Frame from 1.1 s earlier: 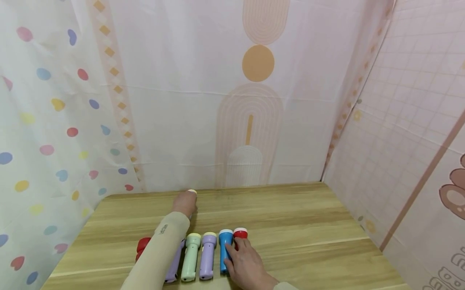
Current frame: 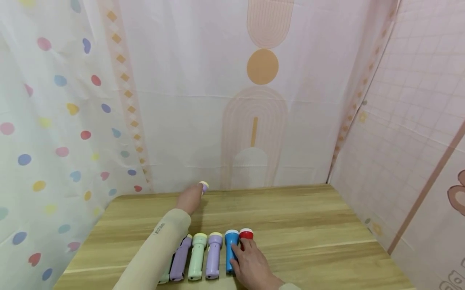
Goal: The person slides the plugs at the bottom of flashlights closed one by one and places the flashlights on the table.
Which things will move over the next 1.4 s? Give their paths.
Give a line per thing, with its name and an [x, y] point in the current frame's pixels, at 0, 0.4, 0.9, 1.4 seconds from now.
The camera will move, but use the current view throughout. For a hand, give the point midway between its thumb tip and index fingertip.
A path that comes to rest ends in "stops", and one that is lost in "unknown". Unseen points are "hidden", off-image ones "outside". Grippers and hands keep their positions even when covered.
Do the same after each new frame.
purple flashlight with yellow rim: [202, 191] [204, 190] [205, 195] [207, 199]

